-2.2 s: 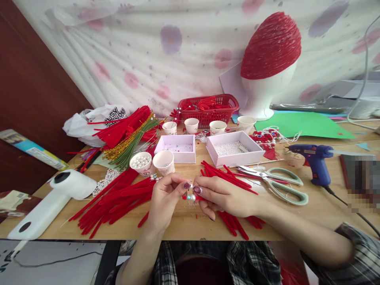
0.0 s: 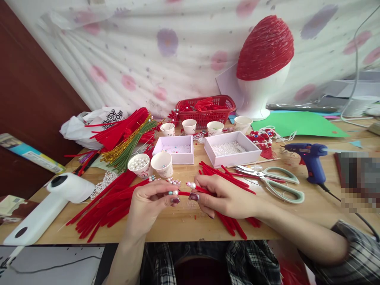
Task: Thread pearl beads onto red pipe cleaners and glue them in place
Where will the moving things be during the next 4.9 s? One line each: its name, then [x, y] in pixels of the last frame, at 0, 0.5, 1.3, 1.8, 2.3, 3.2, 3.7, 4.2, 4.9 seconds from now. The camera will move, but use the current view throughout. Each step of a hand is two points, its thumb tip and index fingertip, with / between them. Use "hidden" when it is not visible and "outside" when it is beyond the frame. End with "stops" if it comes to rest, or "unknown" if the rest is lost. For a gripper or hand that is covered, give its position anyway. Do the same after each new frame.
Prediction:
red pipe cleaner with pearl beads: [183, 193] [188, 194] [182, 188] [183, 189] [183, 189] [187, 190] [186, 181] [173, 170] [200, 155]
left hand: [181, 196]/[177, 188] [191, 201]/[188, 192] [175, 189]/[171, 183] [177, 191]/[174, 185] [178, 190]/[173, 184] [189, 197]/[185, 188] [192, 190]/[189, 176] [183, 171]/[189, 172] [209, 154]/[209, 164]
right hand: [192, 198]/[202, 202] [192, 201]/[200, 204] [192, 192]/[201, 196] [192, 193]/[201, 197] [192, 193]/[201, 197] [192, 194]/[199, 199] [189, 189]/[195, 192] [200, 177]/[202, 179] [218, 147]/[219, 145]

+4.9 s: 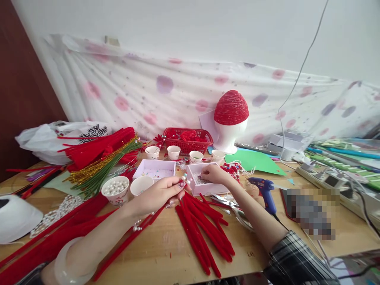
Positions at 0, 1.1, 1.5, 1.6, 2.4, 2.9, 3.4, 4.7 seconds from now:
red pipe cleaner with pearl beads: [183, 183] [185, 191] [187, 189] [190, 193] [193, 199] stops
blue hot glue gun: [264, 189] [266, 190] [279, 206] [258, 215] [248, 216] [248, 214] stops
left hand: [191, 182]/[190, 192] [189, 191]/[192, 199] [178, 190]/[186, 188] [179, 195]/[188, 192] [181, 200]/[190, 197] stops
right hand: [197, 175]/[198, 172] [257, 189]/[268, 203] [266, 206]/[253, 216] [256, 215]/[240, 223] [247, 219]/[232, 231] [247, 215]/[235, 229] [244, 216]/[231, 221] [243, 214]/[230, 219]

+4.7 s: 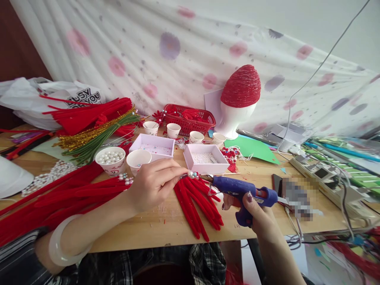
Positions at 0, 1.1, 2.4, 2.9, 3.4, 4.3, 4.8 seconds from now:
left hand: [180, 174]/[189, 174] [183, 177]/[196, 178] [182, 178]/[188, 183] stops
right hand: [243, 192]/[226, 196] [242, 194]/[229, 201] [235, 191]/[227, 204] [242, 187]/[229, 200] [239, 189]/[222, 191] [239, 190]/[232, 207] [238, 192]/[233, 206]

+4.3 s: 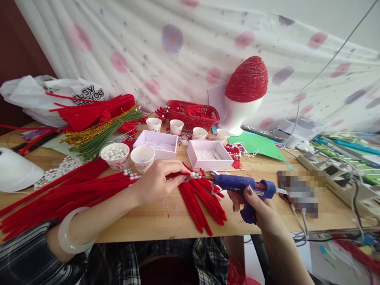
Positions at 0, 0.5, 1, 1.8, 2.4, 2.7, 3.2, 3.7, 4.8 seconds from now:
red pipe cleaner with pearl beads: [194, 175] [194, 175] [194, 174] [194, 175] [194, 175] [193, 175] [193, 175] [192, 171] [181, 162]
blue hot glue gun: [243, 188] [243, 188] [245, 187] [244, 187] [245, 187] [244, 187] [245, 187] hidden [268, 175]
left hand: [186, 175]/[191, 178] [186, 175]/[191, 179] [186, 175]/[191, 179] [186, 175]/[192, 179] [186, 175]/[192, 179] [186, 175]/[192, 180] [186, 175]/[192, 180] [192, 178]/[192, 182] [185, 165]/[185, 171]
right hand: [244, 186]/[237, 203] [243, 188]/[237, 203] [244, 186]/[228, 192] [244, 185]/[236, 201] [244, 186]/[237, 201] [242, 186]/[237, 202] [245, 186]/[232, 193] unknown

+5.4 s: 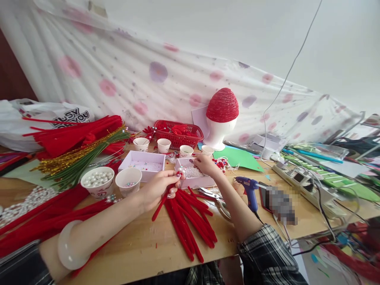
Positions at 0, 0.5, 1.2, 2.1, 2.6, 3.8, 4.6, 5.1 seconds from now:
left hand: [182, 180]/[184, 180] [183, 179]/[183, 180] [184, 181]/[186, 183] [171, 176]/[170, 187] [170, 178]/[165, 189] [173, 178]/[168, 190] [173, 178]/[170, 191] [172, 179]/[172, 190]
right hand: [188, 163]/[188, 161] [190, 155]/[187, 155] unknown

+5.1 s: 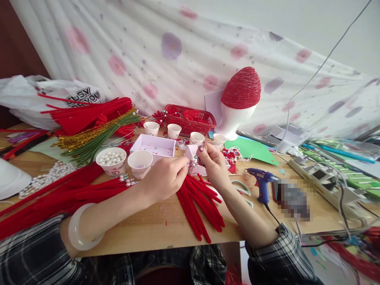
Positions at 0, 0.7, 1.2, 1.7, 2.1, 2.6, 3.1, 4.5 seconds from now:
red pipe cleaner with pearl beads: [192, 161] [191, 158] [197, 172] [187, 149] [185, 149] [187, 151] [192, 157] [187, 155]
left hand: [184, 164]/[184, 175] [185, 161]/[180, 172] [195, 171]/[195, 180] [188, 154]/[187, 161] [189, 155]/[188, 161] [188, 154]/[189, 163] [190, 160]/[192, 168] [186, 159]/[187, 166]
right hand: [199, 146]/[203, 160] [203, 142]/[203, 150] [217, 133]/[218, 149] [196, 157]/[196, 154] [200, 145]/[200, 144] [207, 149]/[204, 153] [203, 151]/[200, 154] [200, 154]/[199, 157]

